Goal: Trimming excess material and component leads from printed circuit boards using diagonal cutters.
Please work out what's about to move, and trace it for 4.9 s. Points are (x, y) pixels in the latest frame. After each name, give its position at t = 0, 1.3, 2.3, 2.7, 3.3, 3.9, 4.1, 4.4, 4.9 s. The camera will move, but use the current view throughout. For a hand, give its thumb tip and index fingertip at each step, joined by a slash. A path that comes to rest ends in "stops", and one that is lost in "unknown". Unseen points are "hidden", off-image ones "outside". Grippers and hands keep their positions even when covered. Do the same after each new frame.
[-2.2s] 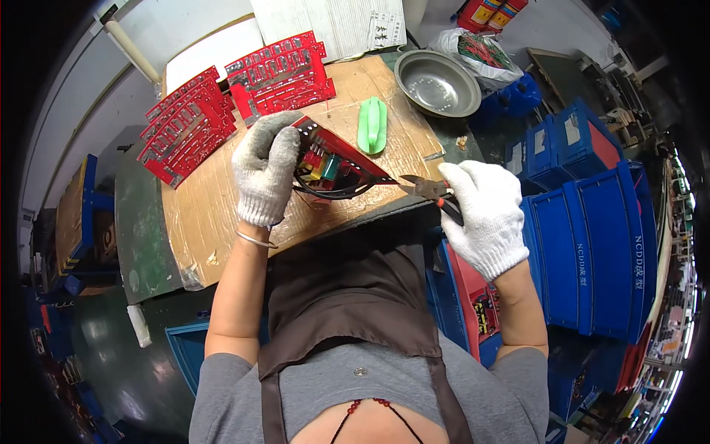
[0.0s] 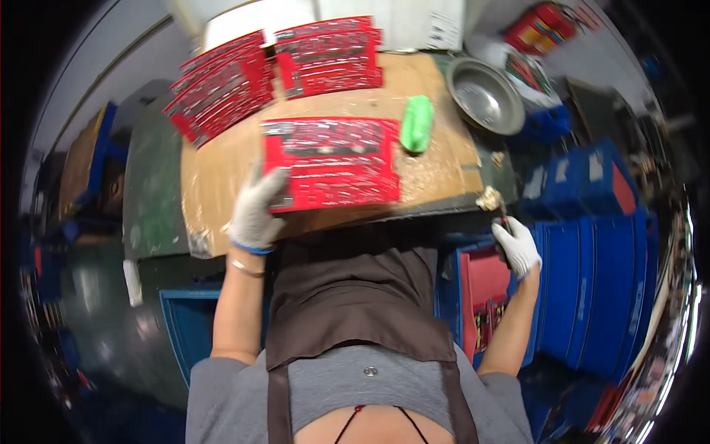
diagonal cutters with black and orange handles: (505, 222) (361, 166) (355, 167) stops
red circuit board: (331, 162) (342, 171) stops
right hand: (492, 225)/(493, 223) (391, 185)/(368, 157) (388, 187)/(364, 154) (381, 194)/(363, 159) (380, 197)/(362, 157) (379, 200)/(364, 162) (379, 191)/(363, 154) (382, 194)/(365, 159) (381, 189)/(364, 153)

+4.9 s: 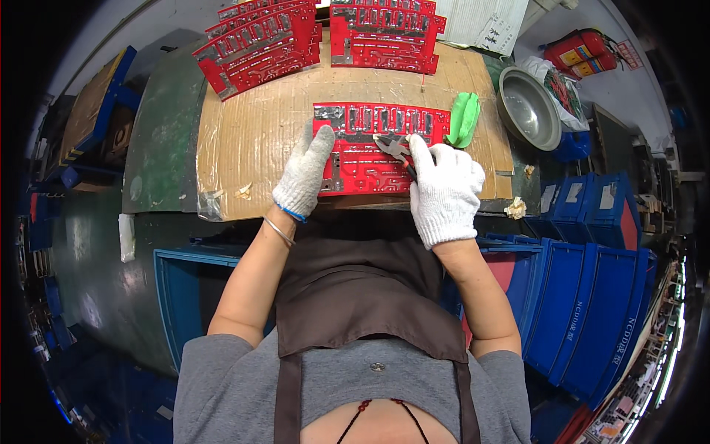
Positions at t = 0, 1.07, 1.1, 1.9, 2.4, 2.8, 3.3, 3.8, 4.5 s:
diagonal cutters with black and orange handles: (399, 151) (526, 240) (524, 237) (461, 171) (457, 164) (460, 165) (468, 171) (526, 238) (480, 200)
red circuit board: (378, 150) (402, 163) stops
left hand: (323, 129)/(319, 124) (344, 129)/(349, 120) (346, 130)/(351, 121) (352, 139)/(352, 131) (352, 139)/(354, 133) (352, 137)/(354, 133) (353, 137)/(357, 133) (344, 134)/(346, 129) (346, 136)/(343, 130)
right hand: (419, 179)/(412, 139) (516, 255)/(529, 236) (518, 252)/(531, 233) (472, 197)/(473, 163) (472, 186)/(468, 155) (472, 186)/(472, 156) (474, 188)/(475, 161) (519, 251)/(529, 235) (479, 219)/(491, 191)

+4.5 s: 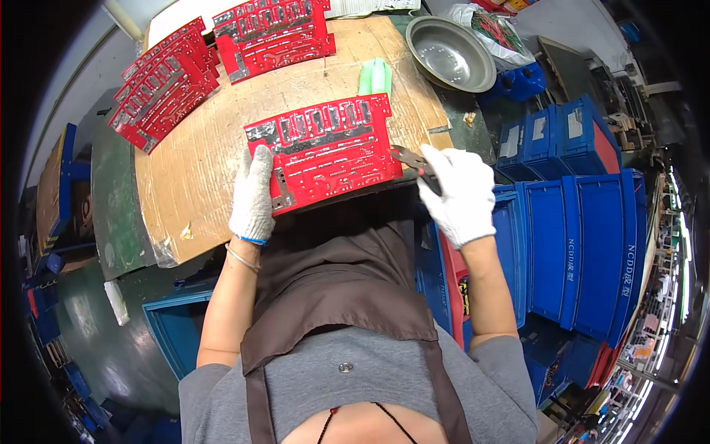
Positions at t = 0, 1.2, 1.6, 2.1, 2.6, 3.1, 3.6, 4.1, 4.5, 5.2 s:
diagonal cutters with black and orange handles: (417, 164) (419, 192) (437, 193) (378, 141) (396, 120) (360, 142) (348, 134) (335, 138) (362, 125) (456, 154)
left hand: (258, 147)/(261, 139) (259, 143)/(265, 136) (259, 145)/(266, 137) (246, 151)/(278, 142) (250, 148)/(283, 145) (248, 147)/(282, 143) (250, 145)/(284, 143) (254, 146)/(286, 143) (254, 150)/(284, 153) (243, 149)/(277, 143)
right hand: (423, 184)/(426, 152) (424, 215)/(424, 183) (466, 202)/(416, 188) (397, 177)/(397, 129) (407, 152)/(411, 120) (388, 170)/(380, 125) (377, 163)/(364, 127) (375, 159)/(349, 114) (377, 157)/(382, 134) (439, 166)/(455, 148)

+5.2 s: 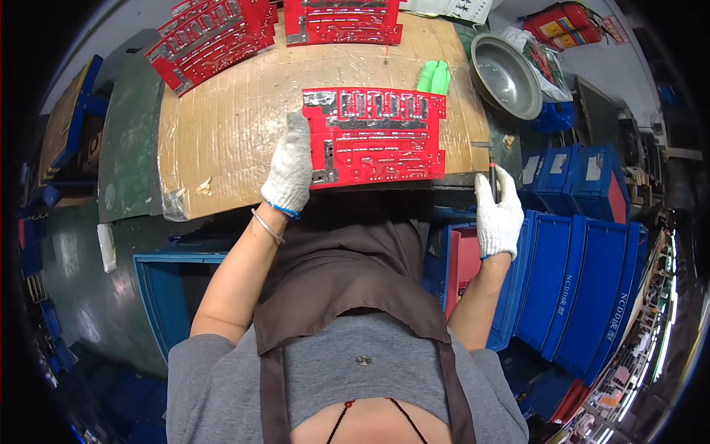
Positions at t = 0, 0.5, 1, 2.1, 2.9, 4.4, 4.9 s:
diagonal cutters with black and orange handles: (493, 173) (382, 190) (427, 150) (442, 144) (450, 136) (477, 145) (462, 141)
left hand: (290, 114)/(324, 117) (309, 115)/(312, 112) stops
right hand: (475, 180)/(492, 167) (386, 222)/(404, 178) (422, 182)/(445, 149) (450, 175)/(460, 145) (460, 168)/(470, 132) (474, 166)/(485, 146) (467, 173)/(483, 143)

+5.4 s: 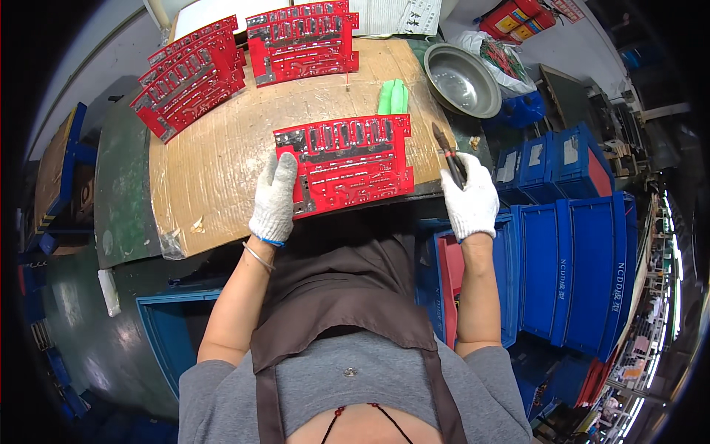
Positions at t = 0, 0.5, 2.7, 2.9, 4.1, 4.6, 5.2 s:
diagonal cutters with black and orange handles: (448, 152) (426, 151) (527, 300) (482, 308) (540, 302) (398, 200) (430, 118)
red circuit board: (344, 164) (343, 164) (170, 122) (156, 119) (180, 123) stops
red circuit board: hidden hidden (500, 307) (481, 307) (517, 289) (377, 134) (392, 141)
left hand: (284, 154)/(296, 149) (283, 154)/(294, 150) (136, 135)/(135, 134) (128, 136)/(120, 135) (264, 144)/(261, 111) (331, 82)/(340, 81) (374, 108)/(385, 76)
right hand: (442, 177)/(457, 155) (436, 182)/(444, 154) (509, 295)/(510, 290) (469, 309)/(472, 310) (520, 292)/(524, 292) (348, 219)/(362, 197) (451, 158)/(462, 99)

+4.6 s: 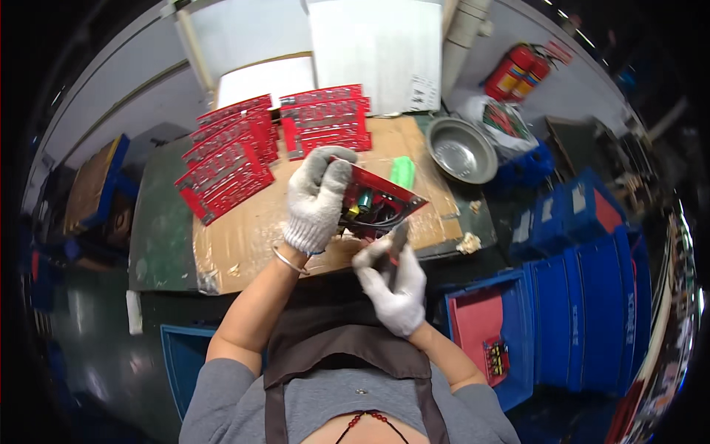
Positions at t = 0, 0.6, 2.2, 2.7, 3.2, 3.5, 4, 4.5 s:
diagonal cutters with black and orange handles: (395, 253) (417, 186) (401, 218) (487, 263) (477, 264) (478, 261) (404, 286) (397, 287)
red circuit board: (375, 202) (386, 207) (362, 240) (365, 235) (370, 236) (367, 242) (362, 263) (364, 264)
left hand: (341, 163)/(348, 162) (373, 182)/(380, 157) (344, 225)/(339, 160) (343, 209)/(335, 145) (350, 207)/(339, 144) (347, 222)/(335, 153) (354, 281)/(360, 228) (362, 285)/(368, 233)
right hand: (356, 269)/(367, 251) (438, 217)/(438, 168) (407, 245)/(386, 244) (485, 280)/(491, 261) (479, 287)/(483, 264) (478, 278)/(475, 265) (428, 305)/(418, 261) (417, 302)/(403, 270)

